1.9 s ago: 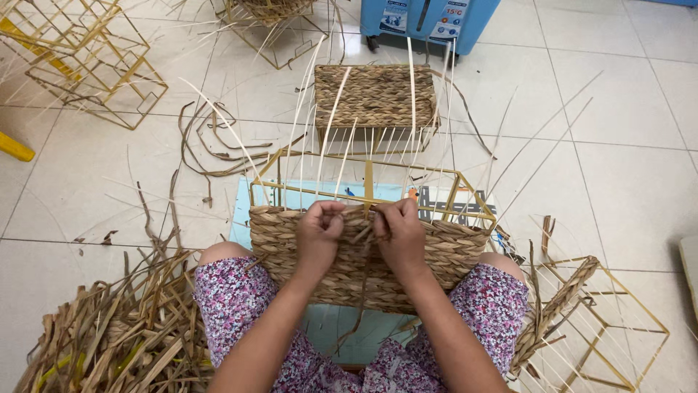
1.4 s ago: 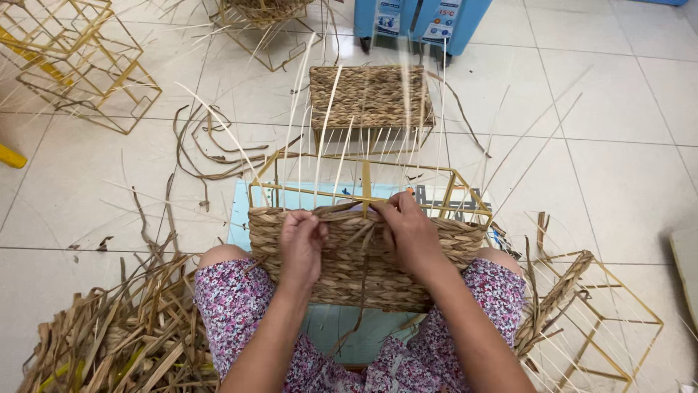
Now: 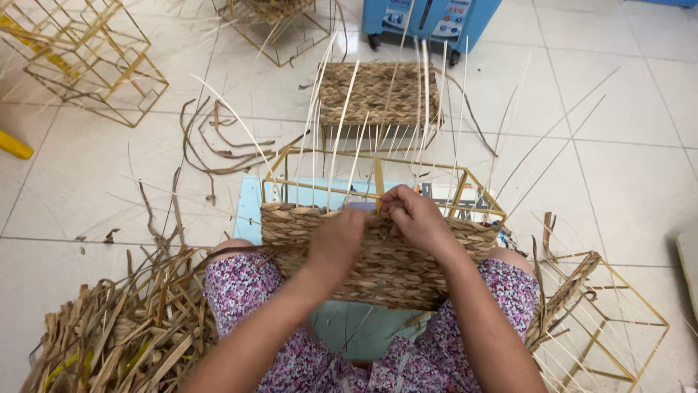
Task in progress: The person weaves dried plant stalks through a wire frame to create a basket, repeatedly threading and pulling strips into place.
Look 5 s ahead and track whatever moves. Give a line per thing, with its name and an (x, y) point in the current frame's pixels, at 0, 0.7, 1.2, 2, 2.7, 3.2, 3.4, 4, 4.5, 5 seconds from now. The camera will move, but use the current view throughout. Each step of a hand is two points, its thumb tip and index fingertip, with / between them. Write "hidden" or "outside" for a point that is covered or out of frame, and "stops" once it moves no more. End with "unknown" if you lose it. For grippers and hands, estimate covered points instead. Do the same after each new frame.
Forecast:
partly woven wire-frame basket: (378, 249) (372, 247) (379, 249) (373, 252) (365, 249) (364, 248) (364, 248) (364, 248) (378, 244) (382, 241)
dried stalk with dark tip: hidden hidden hidden hidden hidden (241, 309) (186, 301) (254, 264) (272, 235) (269, 237)
dark brown weaving stalk: (273, 249) (256, 246) (258, 253) (291, 245) (289, 239) (243, 231) (243, 231) hidden hidden hidden
left hand: (355, 225)/(358, 219) (348, 241)/(352, 231) (349, 225)/(363, 219) (201, 262)/(212, 248) (159, 357)/(161, 352) (216, 322)/(224, 311) (147, 338)/(152, 330) (178, 308)/(185, 295) (340, 220)/(341, 210) (344, 215)/(343, 210)
right hand: (393, 209)/(386, 202) (364, 213)/(370, 210) (364, 213)/(368, 210) (365, 211)/(367, 205) (375, 217)/(379, 206) (260, 314)/(246, 288) (227, 306)/(218, 293) (333, 240)/(329, 233) (378, 207)/(378, 194) (366, 228)/(370, 222)

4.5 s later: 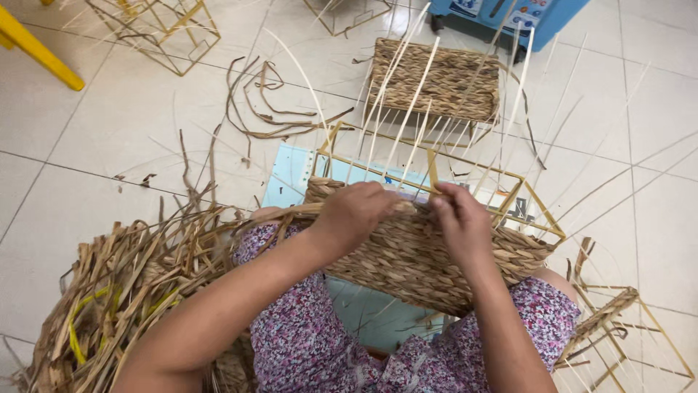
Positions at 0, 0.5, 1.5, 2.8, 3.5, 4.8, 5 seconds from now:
dried stalk with dark tip: (318, 209) (312, 210) (319, 212) (380, 212) (314, 189) (239, 169) (221, 148)
left hand: (392, 206)/(395, 197) (393, 201)/(392, 196) (380, 193)/(382, 186) (377, 194)/(392, 205) (364, 195)/(364, 189) (354, 192)/(354, 181) (348, 198)/(353, 189)
right hand: (431, 200)/(433, 187) (410, 219)/(416, 213) (416, 196)/(424, 192) (398, 198)/(400, 193) (400, 191)/(405, 185) (379, 193)/(377, 186) (382, 186)/(378, 180)

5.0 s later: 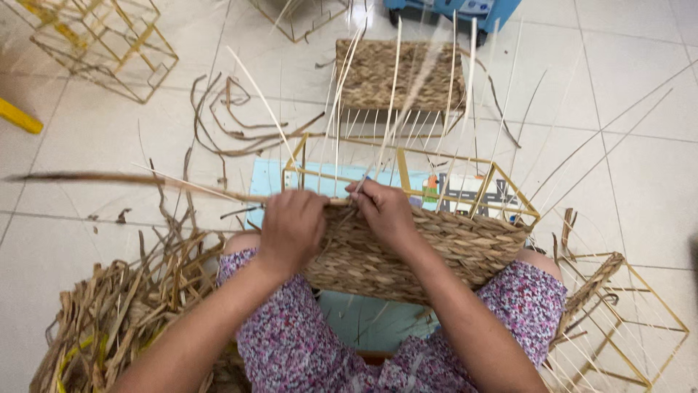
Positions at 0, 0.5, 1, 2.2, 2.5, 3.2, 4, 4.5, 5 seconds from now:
partly woven wire-frame basket: (402, 238) (403, 240) (402, 240) (410, 239) (410, 239) (407, 243) (415, 242) (426, 267) (423, 269)
dried stalk with dark tip: (180, 184) (184, 203) (182, 198) (193, 188) (192, 172) (210, 177) (308, 218) (323, 266) (318, 265)
dark brown weaving stalk: hidden hidden hidden (308, 152) (315, 180) (324, 192) hidden hidden hidden
left hand: (320, 213)/(324, 204) (334, 247)/(338, 220) (328, 192)/(324, 194) (306, 194)/(313, 173) (342, 202)/(341, 193) (328, 248)/(342, 226) (293, 213)/(288, 198) (307, 274)/(296, 249) (302, 276)/(289, 248)
right hand: (353, 196)/(349, 190) (354, 195)/(350, 192) (350, 200)/(360, 199) (348, 201)/(355, 202) (352, 212)/(354, 203) (338, 202)/(341, 199) (353, 192)/(353, 190) (359, 228)/(355, 222) (351, 226)/(350, 221)

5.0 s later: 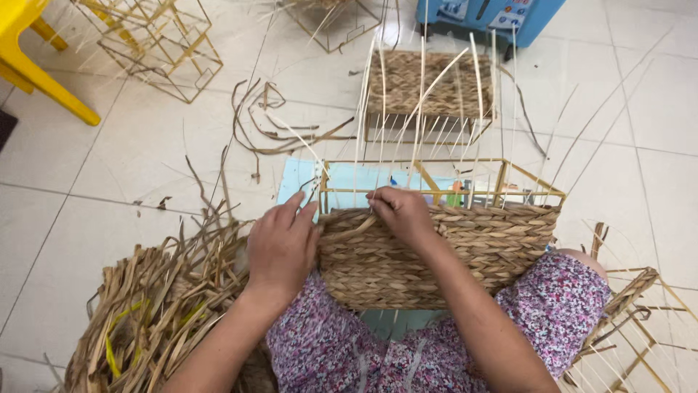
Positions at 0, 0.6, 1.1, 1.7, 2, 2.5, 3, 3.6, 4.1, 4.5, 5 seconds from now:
dried stalk with dark tip: (338, 236) (352, 234) (343, 207) (276, 180) (271, 176) (268, 261) (273, 212) (271, 222) (254, 220) (294, 225) (249, 253)
dark brown weaving stalk: hidden hidden hidden (311, 231) hidden hidden hidden hidden hidden (291, 206) (344, 248)
left hand: (324, 237)/(315, 210) (342, 244)/(340, 234) (329, 204)/(324, 202) (240, 192)/(218, 158) (329, 243)/(341, 223) (360, 226)/(356, 220) (337, 237)/(340, 221) (333, 240)/(331, 234) (329, 215)/(325, 215) (242, 193)/(237, 179) (331, 232)/(335, 224)
right hand: (371, 202)/(370, 199) (369, 204)/(371, 201) (370, 208)/(372, 202) (356, 214)/(361, 211) (362, 217)/(366, 214) (366, 230)/(366, 224) (352, 221)/(351, 213) (353, 208)/(352, 203) (349, 215)/(354, 207) (341, 216)/(345, 211) (352, 220)/(347, 212)

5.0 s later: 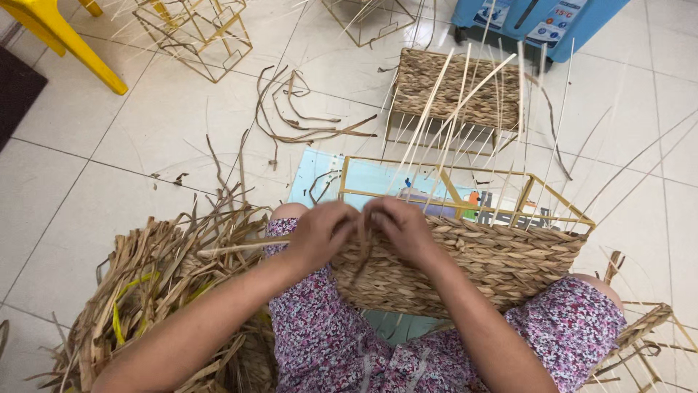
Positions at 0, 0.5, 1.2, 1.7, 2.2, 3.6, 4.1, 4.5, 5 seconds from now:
partly woven wire-frame basket: (458, 249) (445, 242) (429, 245) (429, 245) (440, 240) (448, 245) stops
dried stalk with dark tip: (267, 241) (340, 221) (290, 234) (287, 233) (292, 232) (267, 215) (262, 211) (267, 214) (269, 214)
dried stalk: hidden hidden hidden hidden (297, 270) (341, 219) (346, 215) (348, 216) (265, 253)
dark brown weaving stalk: (363, 246) (341, 233) (311, 215) (309, 215) (307, 215) hidden hidden hidden hidden
left hand: (351, 228)/(356, 221) (328, 210)/(329, 205) (210, 315)/(205, 315) (179, 280)/(173, 279) (283, 278)/(278, 269) (340, 220)/(342, 214) (341, 213)/(343, 209) (346, 216)/(345, 213) (328, 231)/(328, 224)
right hand: (372, 218)/(368, 209) (359, 207)/(358, 203) (373, 216)/(373, 205) (372, 225)/(370, 218) (320, 271)/(315, 257) (365, 230)/(357, 220) (359, 232)/(356, 224) (362, 214)/(359, 207) (357, 202)/(358, 202)

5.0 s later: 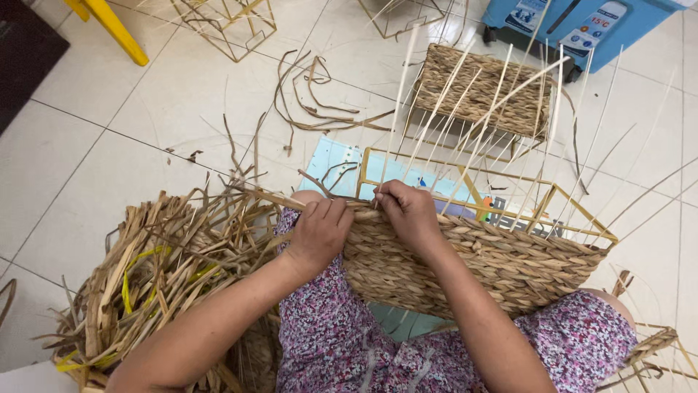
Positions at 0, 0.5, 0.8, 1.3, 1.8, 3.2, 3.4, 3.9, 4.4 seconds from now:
dried stalk with dark tip: (289, 201) (302, 207) (292, 234) (350, 205) (312, 231) (322, 107) (294, 103) (340, 110) (357, 196)
dried stalk: (281, 240) (352, 217) (342, 223) (241, 226) hidden (277, 226) (254, 244) (279, 243) (321, 231)
left hand: (346, 224)/(346, 217) (356, 253)/(361, 240) (341, 261)/(347, 250) (336, 200)/(328, 205) (290, 272)/(295, 238) (317, 300)/(327, 287) (352, 202)/(348, 187) (352, 198)/(350, 193) (352, 188)/(363, 190)
right hand: (378, 198)/(378, 197) (376, 199)/(377, 197) (375, 199)/(377, 197) (370, 209)/(372, 203) (359, 213)/(362, 206) (361, 197)/(369, 200) (364, 201)/(371, 199) (368, 197)/(374, 191) (357, 219)/(363, 186)

